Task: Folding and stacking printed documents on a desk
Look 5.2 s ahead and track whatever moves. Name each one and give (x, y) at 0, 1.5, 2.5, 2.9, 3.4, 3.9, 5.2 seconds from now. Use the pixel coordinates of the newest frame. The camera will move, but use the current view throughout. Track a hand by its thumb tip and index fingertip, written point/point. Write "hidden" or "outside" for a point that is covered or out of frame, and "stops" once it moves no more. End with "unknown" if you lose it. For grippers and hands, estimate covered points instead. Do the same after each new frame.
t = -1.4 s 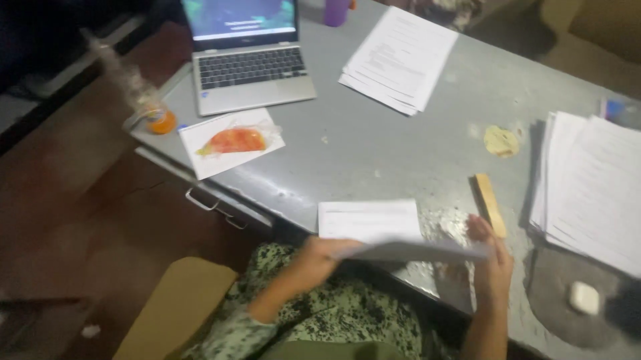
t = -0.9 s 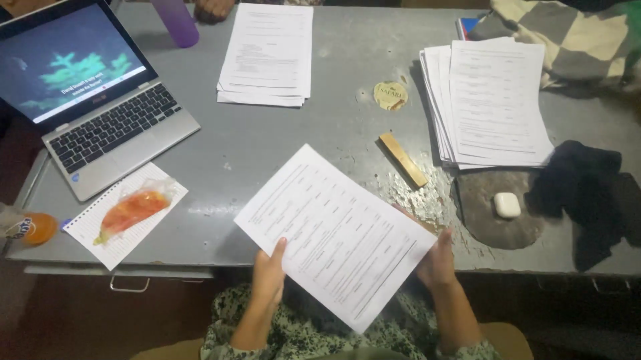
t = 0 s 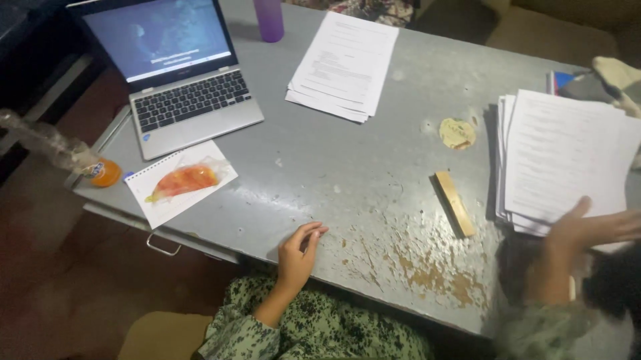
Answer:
bundle of printed sheets: hidden (349, 67) (368, 233) (378, 243) (384, 243) (371, 238) (345, 229)
left hand: (318, 234)/(322, 224) (364, 99)/(359, 101) (295, 261)/(288, 253) (331, 317)/(337, 272) (336, 306)/(339, 271) (333, 300)/(334, 261) (301, 287)/(303, 277)
right hand: (579, 198)/(628, 211) (438, 177)/(431, 168) (457, 182)/(453, 169) (427, 183)/(434, 171) (446, 174)/(442, 186) (402, 251)/(358, 226) (369, 310)/(346, 264)

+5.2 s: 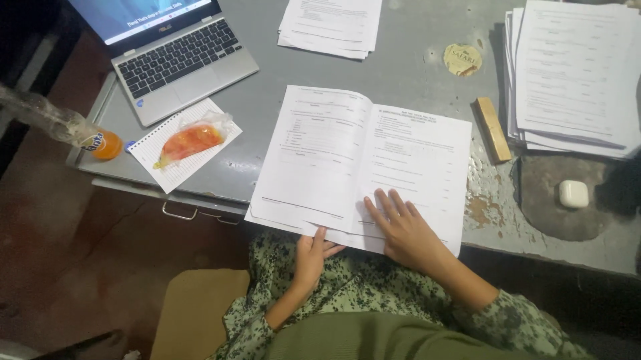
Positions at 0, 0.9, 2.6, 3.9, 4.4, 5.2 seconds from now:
bundle of printed sheets: (361, 172) (376, 185) (338, 223) stops
folded printed document: (361, 168) (413, 48) (395, 170) (366, 160) (360, 159) (364, 140)
left hand: (324, 232)/(324, 225) (384, 162)/(380, 152) (234, 270)/(255, 274) (217, 121)/(216, 99) (340, 163)/(336, 152) (328, 161)/(325, 155)
right hand: (393, 244)/(367, 203) outside (487, 172)/(474, 175) (453, 178)/(456, 180) (371, 272)/(338, 254) (417, 220)/(412, 208)

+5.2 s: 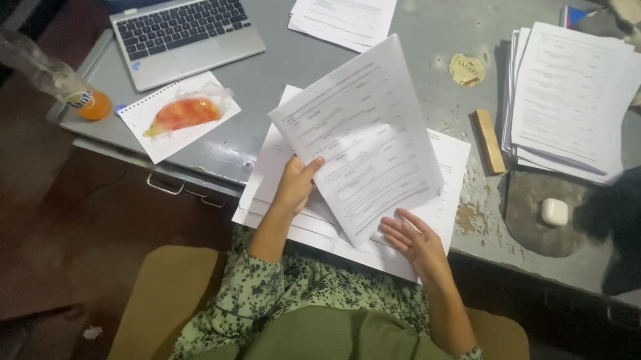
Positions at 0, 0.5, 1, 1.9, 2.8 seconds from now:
bundle of printed sheets: (335, 225) (335, 225) (335, 225) (335, 225) (359, 176)
folded printed document: (361, 140) (383, 145) (388, 149) (380, 175) (565, 89)
left hand: (323, 156)/(320, 150) (333, 159)/(331, 154) (303, 147)/(309, 139) (301, 156)/(282, 133) (273, 223)/(258, 230)
right hand: (403, 225)/(399, 212) (412, 228)/(417, 222) (415, 225)/(417, 215) (413, 231)/(421, 214) (497, 167)/(540, 149)

